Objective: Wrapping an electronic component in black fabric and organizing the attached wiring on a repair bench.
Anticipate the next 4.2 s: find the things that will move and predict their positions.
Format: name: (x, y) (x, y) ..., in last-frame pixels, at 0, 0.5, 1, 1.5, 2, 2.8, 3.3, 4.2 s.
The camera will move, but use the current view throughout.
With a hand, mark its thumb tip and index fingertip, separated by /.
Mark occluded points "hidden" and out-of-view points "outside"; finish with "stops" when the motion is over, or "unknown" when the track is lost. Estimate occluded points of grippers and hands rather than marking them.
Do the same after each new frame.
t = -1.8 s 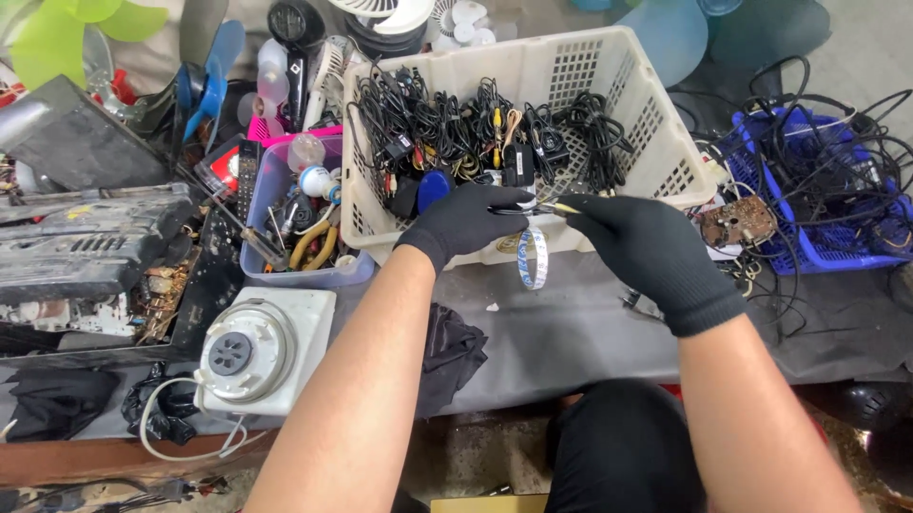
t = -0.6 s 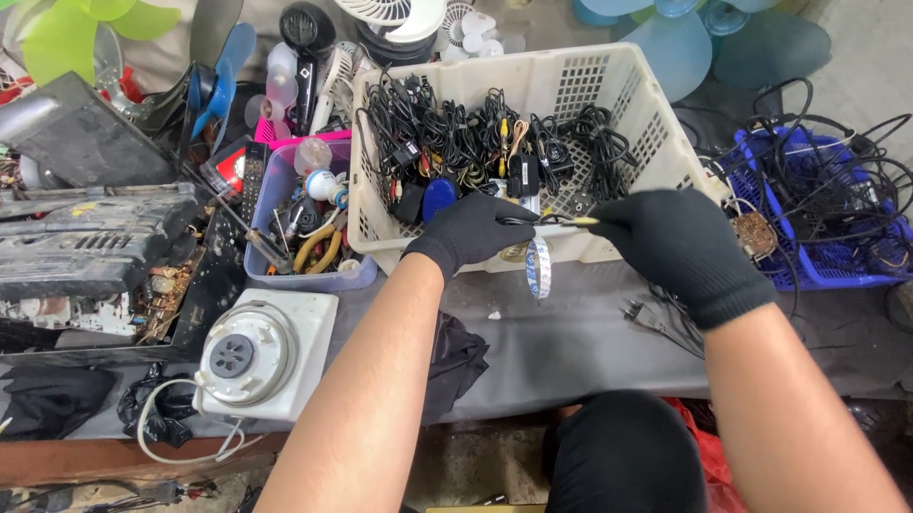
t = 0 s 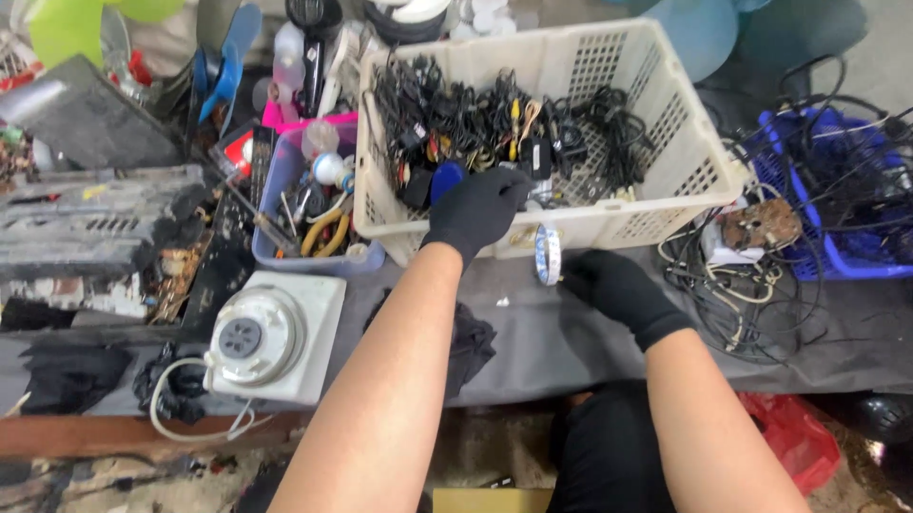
yellow utility knife: (596, 268) (588, 293) stops
small coiled black cable: (531, 187) (537, 184) (520, 174) (601, 117) (565, 80) (558, 111) hidden hidden
left hand: (527, 181)/(533, 168) (516, 168)/(525, 163) (507, 166)/(508, 154) (544, 174)/(517, 187) (537, 176)/(506, 209) (534, 171)/(512, 211) (566, 197)/(530, 202) (535, 186)/(500, 194)
right hand: (559, 279)/(565, 266) (581, 201)/(587, 165) (522, 175)/(516, 164) (597, 110)/(600, 108) (540, 92)/(548, 88) (550, 96)/(553, 85) (603, 149)/(604, 141) (753, 223)/(764, 196)

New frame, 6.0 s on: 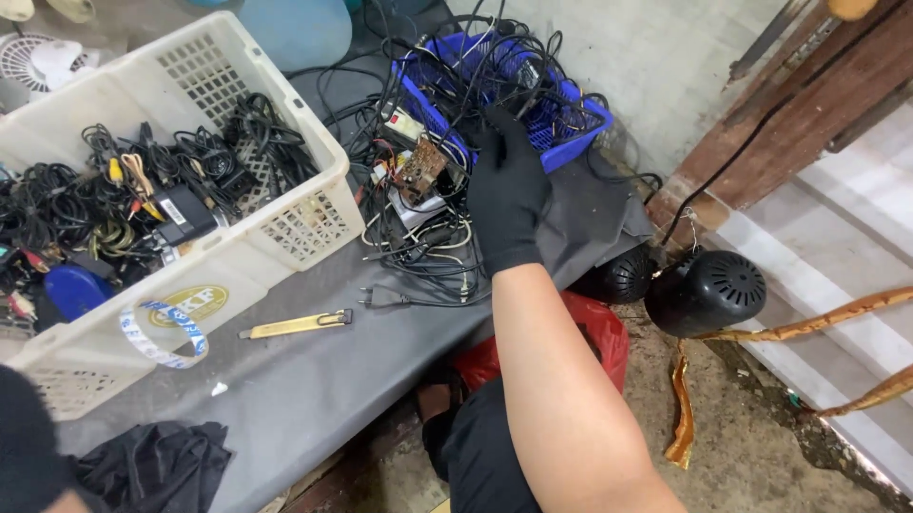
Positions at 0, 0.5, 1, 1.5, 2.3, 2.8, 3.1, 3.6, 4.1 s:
long black cable with plugs: (489, 111) (338, 139) (265, 184) (184, 165) (147, 212) (143, 267) (141, 301) (138, 356) (303, 165)
left hand: (55, 275)/(72, 262) (331, 200)/(326, 171) (210, 124)/(236, 151) (20, 26)/(96, 75) (2, 221)/outside unknown
right hand: (490, 135)/(485, 113) (367, 238)/(319, 224) (398, 193)/(423, 144) (424, 138)/(448, 124) (504, 125)/(487, 133) (432, 146)/(450, 122) (444, 136)/(450, 152) (363, 167)/(357, 192) (340, 200)/(348, 210)

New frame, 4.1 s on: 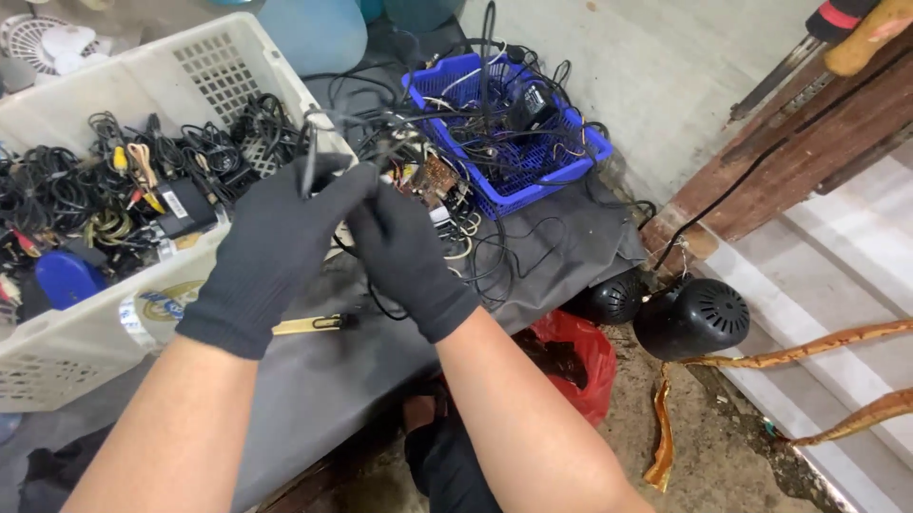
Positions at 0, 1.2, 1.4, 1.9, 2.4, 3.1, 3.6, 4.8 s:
long black cable with plugs: (317, 164) (268, 147) (229, 153) (227, 155) (303, 236) (237, 177) (262, 258) (53, 314)
left hand: (367, 171)/(363, 178) (241, 145)/(271, 180) (165, 129)/(216, 160) (157, 147)/(177, 159) (327, 193)/(347, 206) (236, 164)/(262, 147) (304, 249)/(312, 282) outside
right hand: (350, 200)/(355, 211) (412, 151)/(416, 143) (407, 157)/(412, 160) (407, 170)/(421, 160) (416, 179)/(435, 113) (405, 201)/(424, 143) (360, 170)/(360, 189) (454, 136)/(441, 131)

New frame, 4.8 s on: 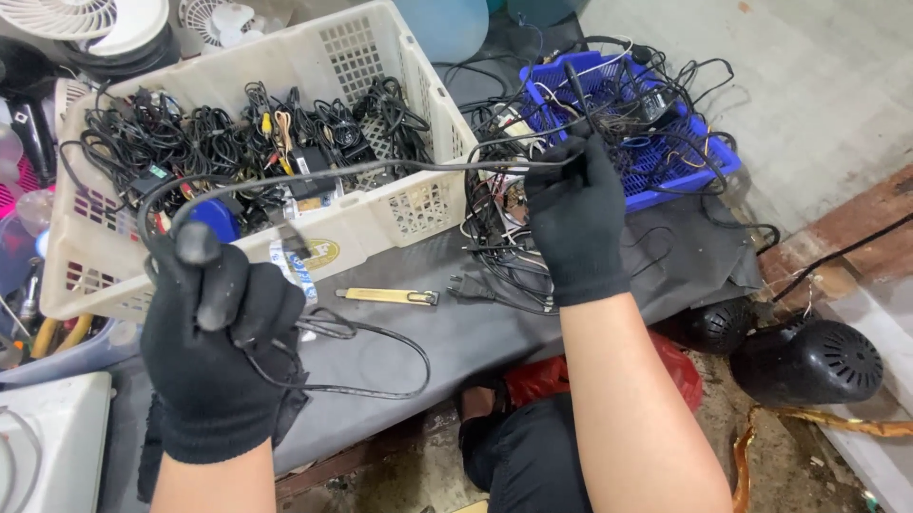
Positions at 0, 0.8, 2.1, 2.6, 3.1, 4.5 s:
long black cable with plugs: (250, 249) (336, 290) outside (16, 432) (48, 434) (61, 408)
black fabric cloth: (214, 435) (214, 435) (214, 435) (214, 435) (214, 435) (14, 486)
left hand: (170, 248)/(205, 250) (374, 256)/(395, 257) (0, 431)/outside (60, 374)/(87, 370) (79, 379)/(78, 398) (121, 389)/(138, 391)
right hand: (590, 134)/(580, 128) (481, 174)/(446, 188) (105, 420)/(124, 400) (62, 339)/(73, 334) (176, 366)/(225, 372) (157, 374)/(166, 386)

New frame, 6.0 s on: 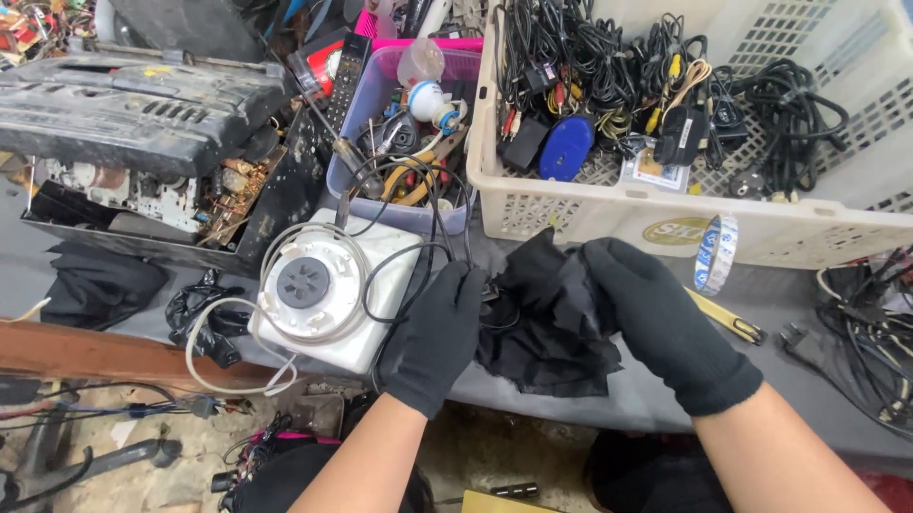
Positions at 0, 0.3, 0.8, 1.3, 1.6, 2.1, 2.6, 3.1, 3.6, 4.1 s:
black fabric cloth: (549, 321) (590, 308) (586, 318) (536, 318) (539, 322) (529, 318) (526, 323) (527, 316) (531, 327) (535, 325)
left hand: (478, 270)/(477, 287) (490, 278)/(487, 284) (483, 260)/(483, 260) (471, 260)/(469, 259) (499, 271)/(493, 274) (475, 265)/(488, 258) (470, 261)/(480, 259) (471, 258)/(478, 262) (499, 267)/(498, 271) (482, 266)/(472, 271)
right hand: (586, 251)/(581, 252) (633, 245)/(600, 247) (642, 241)/(591, 250) (529, 287)/(513, 264) (529, 267)/(522, 265) (508, 275)/(515, 264) (508, 292)/(514, 275) (558, 273)/(542, 226) (516, 333)/(521, 302) (534, 256)/(527, 315)

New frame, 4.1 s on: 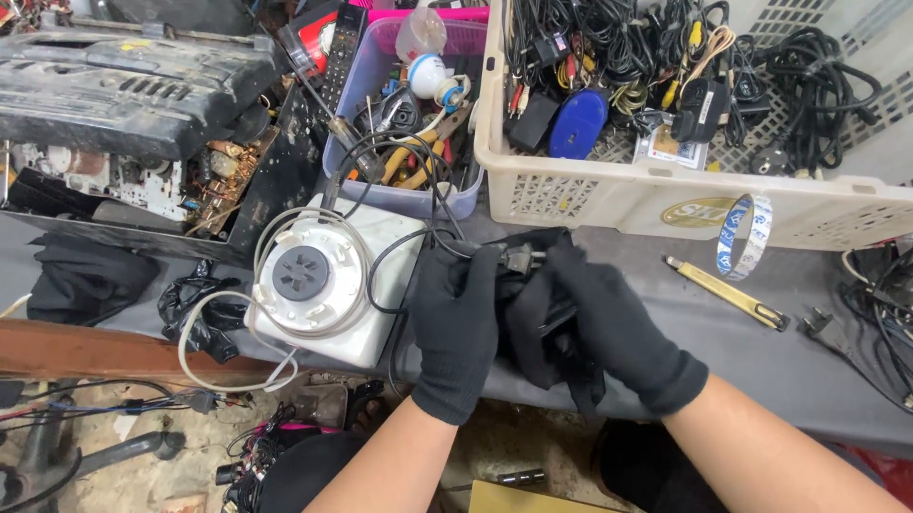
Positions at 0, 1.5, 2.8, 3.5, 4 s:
black fabric cloth: (542, 313) (546, 319) (551, 327) (554, 331) (546, 335)
left hand: (486, 253)/(476, 259) (511, 263)/(500, 269) (520, 265)/(509, 249) (535, 265)/(526, 247) (531, 266)/(526, 251)
right hand: (542, 241)/(535, 304) (522, 265)/(514, 250) (525, 298)/(521, 298) (541, 307)/(538, 309) (549, 282)/(566, 316)

